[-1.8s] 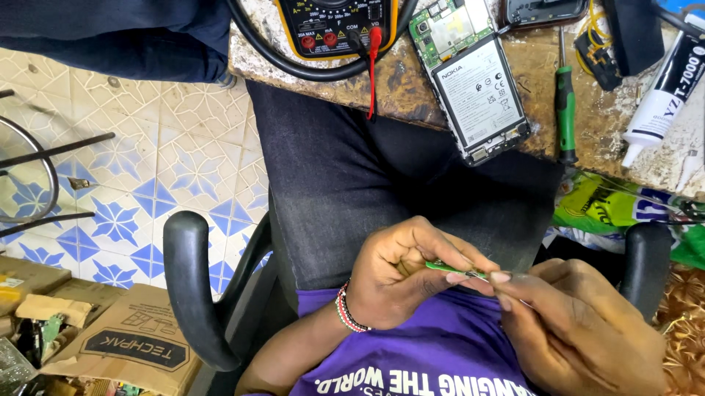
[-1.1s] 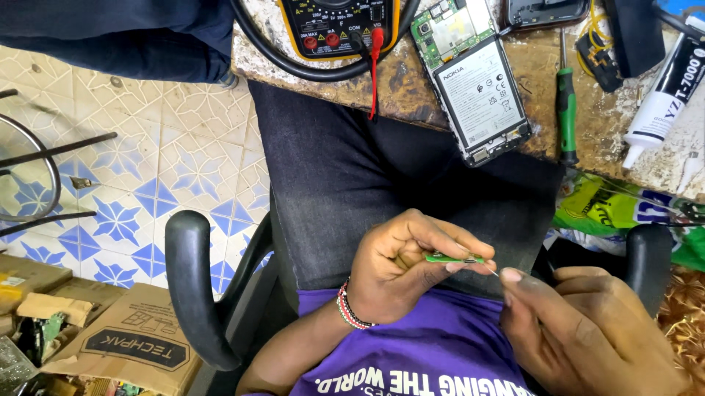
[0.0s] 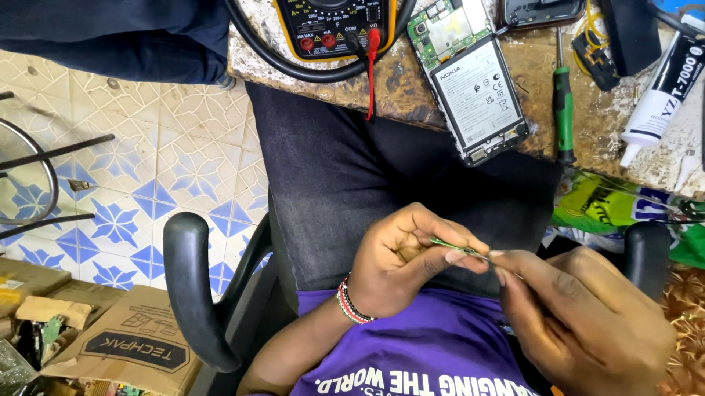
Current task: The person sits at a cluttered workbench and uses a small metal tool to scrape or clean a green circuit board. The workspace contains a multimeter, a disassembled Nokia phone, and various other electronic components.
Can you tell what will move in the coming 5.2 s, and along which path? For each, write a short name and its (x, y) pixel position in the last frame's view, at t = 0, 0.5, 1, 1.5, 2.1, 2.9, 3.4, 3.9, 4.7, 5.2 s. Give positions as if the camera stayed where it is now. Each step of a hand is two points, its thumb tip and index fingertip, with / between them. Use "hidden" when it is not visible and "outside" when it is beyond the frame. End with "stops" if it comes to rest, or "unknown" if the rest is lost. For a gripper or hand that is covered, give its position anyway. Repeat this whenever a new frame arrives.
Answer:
small green circuit board: (458, 249) (455, 256) (455, 247) (452, 248) (454, 249) (461, 256) (463, 262) (472, 259) (477, 272) (476, 272)
thin metal needle tool: (492, 262) (506, 285) (501, 257) (502, 270) (497, 265) (506, 271) (485, 275) (513, 268) (525, 293) (533, 303)
left hand: (457, 252)/(459, 245) (455, 257)/(459, 251) (453, 250)/(456, 243) (453, 252)/(454, 245) (456, 253)/(458, 246) (462, 265)/(469, 253) (464, 282)/(476, 267) (479, 280)/(488, 251) (477, 290)/(485, 252) (477, 290)/(485, 251)
right hand: (509, 269)/(501, 249) (496, 276)/(494, 258) (511, 257)/(507, 246) (498, 264)/(496, 250) (504, 263)/(507, 252) (501, 270)/(495, 251) (509, 281)/(489, 255) (508, 264)/(512, 250) (491, 274)/(500, 257) (492, 278)/(499, 258)

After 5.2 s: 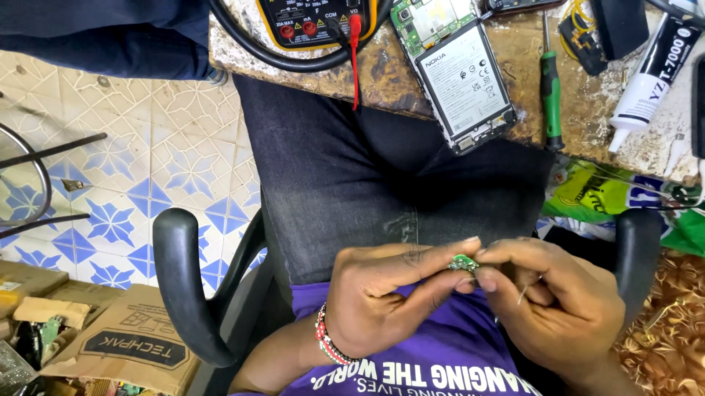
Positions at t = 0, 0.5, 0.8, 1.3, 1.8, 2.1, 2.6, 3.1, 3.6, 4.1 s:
small green circuit board: (464, 264) (454, 253) (455, 249) (455, 247) (455, 258) (452, 272) (443, 263) (447, 255) (448, 262) (440, 254)
thin metal needle tool: (522, 294) (521, 264) (535, 262) (522, 265) (499, 288) (506, 285) (493, 278) (479, 258) (483, 275) (485, 277)
left hand: (465, 282)/(472, 242) (462, 273)/(466, 246) (460, 271)/(468, 242) (459, 268)/(470, 239) (464, 273)/(468, 251) (451, 270)/(462, 262) (441, 260)/(449, 251) (443, 247)/(452, 244) (444, 262)/(452, 255) (443, 256)/(446, 247)
right hand: (481, 270)/(488, 249) (528, 265)/(537, 249) (541, 269)/(543, 249) (534, 269)/(553, 249) (482, 269)/(493, 258) (534, 301)/(532, 286) (512, 307)/(516, 279) (501, 296)/(488, 251) (502, 305)/(494, 274) (476, 269)/(483, 259)

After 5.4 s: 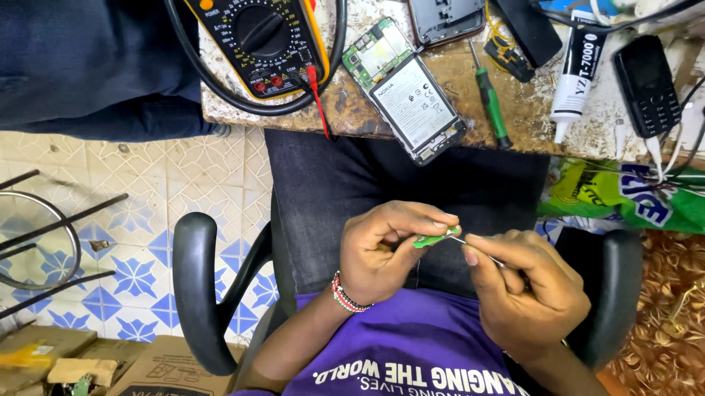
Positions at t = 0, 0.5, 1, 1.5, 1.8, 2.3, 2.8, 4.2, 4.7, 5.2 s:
small green circuit board: (437, 236) (433, 233) (427, 223) (429, 224) (441, 227) (432, 235) (420, 242) (401, 247) (404, 249) (405, 252)
thin metal needle tool: (474, 249) (461, 230) (453, 229) (468, 221) (477, 221) (474, 237) (477, 254) (453, 270) (448, 267) (443, 256)
left hand: (436, 232)/(439, 232) (430, 235)/(433, 226) (435, 228)/(434, 219) (445, 233)/(442, 220) (448, 245)/(447, 214) (446, 245)/(445, 229) (430, 245)/(430, 236) (409, 250)/(407, 237) (411, 250)/(409, 241) (408, 254)/(411, 245)
right hand: (467, 242)/(474, 235) (474, 234)/(463, 230) (454, 236)/(447, 219) (452, 230)/(452, 215) (464, 230)/(463, 217) (456, 240)/(454, 230) (492, 263)/(495, 249) (480, 286)/(473, 246) (475, 289)/(463, 265) (457, 255)/(452, 244)

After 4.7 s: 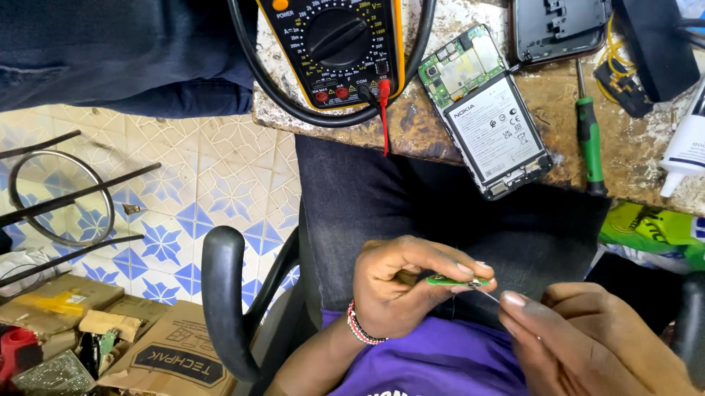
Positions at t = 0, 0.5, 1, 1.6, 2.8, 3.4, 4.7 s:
left hand: (465, 285)/(465, 276) (462, 291)/(466, 281) (460, 287)/(464, 279) (468, 298)/(468, 281) (474, 291)/(482, 288) (462, 315)/(476, 306) (471, 307)/(481, 285)
right hand: (521, 327)/(511, 300) (514, 297)/(510, 283) (526, 330)/(528, 299) (506, 323)/(507, 291) (526, 324)/(512, 285) (521, 317)/(493, 291) (539, 318)/(512, 284)

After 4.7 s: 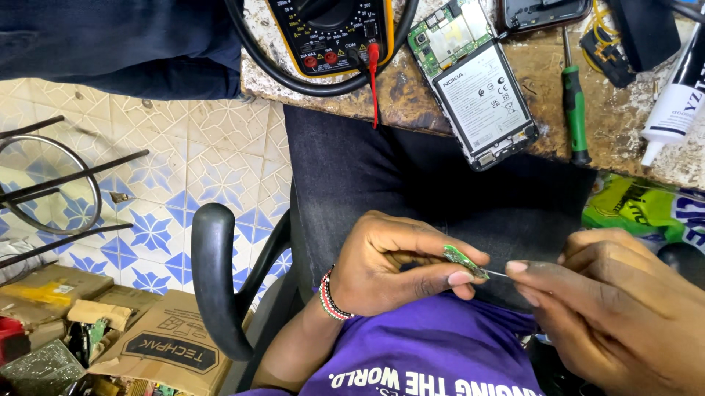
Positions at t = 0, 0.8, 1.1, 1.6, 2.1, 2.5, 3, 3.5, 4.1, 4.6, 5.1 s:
small green circuit board: (465, 262) (453, 271) (462, 289) (456, 281) (458, 279) (459, 279) (461, 277) (457, 278) (456, 273) (458, 267) (459, 273)
thin metal needle tool: (499, 274) (531, 317) (511, 317) (501, 299) (499, 296) (497, 291) (477, 315) (502, 296) (497, 294) (493, 277) (491, 281)
left hand: (471, 282)/(481, 260) (462, 280)/(472, 270) (457, 280)/(461, 276) (455, 278)/(454, 269) (453, 275)/(455, 269) (462, 281)/(454, 269) (465, 282)/(457, 269) (452, 282)/(452, 270) (452, 280)/(448, 266) (456, 271)/(450, 259) (457, 277)/(456, 265)
right hand: (537, 295)/(511, 261) (558, 329)/(529, 281) (532, 334)/(530, 300) (518, 323)/(519, 289) (526, 328)/(515, 282) (517, 316)/(508, 270) (508, 331)/(489, 288) (523, 320)/(509, 280) (521, 328)/(508, 274) (513, 305)/(495, 263) (524, 305)/(503, 269)

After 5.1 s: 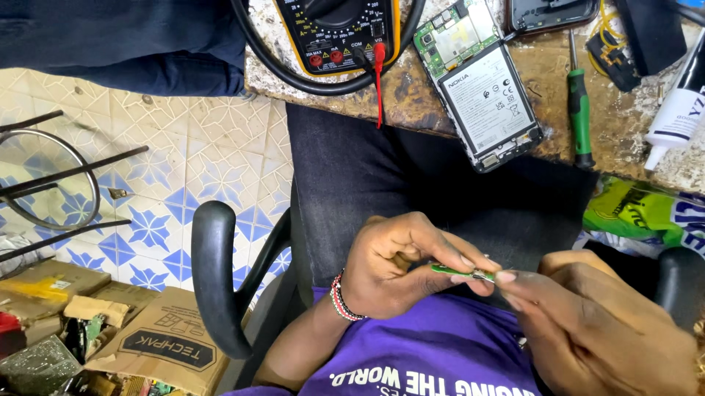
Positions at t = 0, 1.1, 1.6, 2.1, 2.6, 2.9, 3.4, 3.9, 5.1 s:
small green circuit board: (463, 273) (465, 271) (466, 269) (468, 269) (471, 286) (472, 281) (459, 283) (459, 280) (461, 277)
thin metal needle tool: (493, 282) (489, 280) (503, 286) (497, 279) (529, 299) (506, 312) (507, 296) (492, 287) (499, 291)
left hand: (460, 277)/(460, 265) (465, 279)/(461, 262) (465, 276)/(464, 262) (466, 276)/(466, 261) (465, 292)/(468, 277) (468, 286)/(469, 274) (454, 285)/(454, 275) (453, 283)/(453, 272) (458, 282)/(457, 272)
right hand: (526, 305)/(505, 270) (511, 309)/(491, 262) (534, 314)/(513, 269) (515, 306)/(503, 264) (510, 293)/(510, 284) (529, 310)/(507, 296) (528, 316)/(510, 277) (512, 303)/(499, 273) (526, 316)/(504, 272)

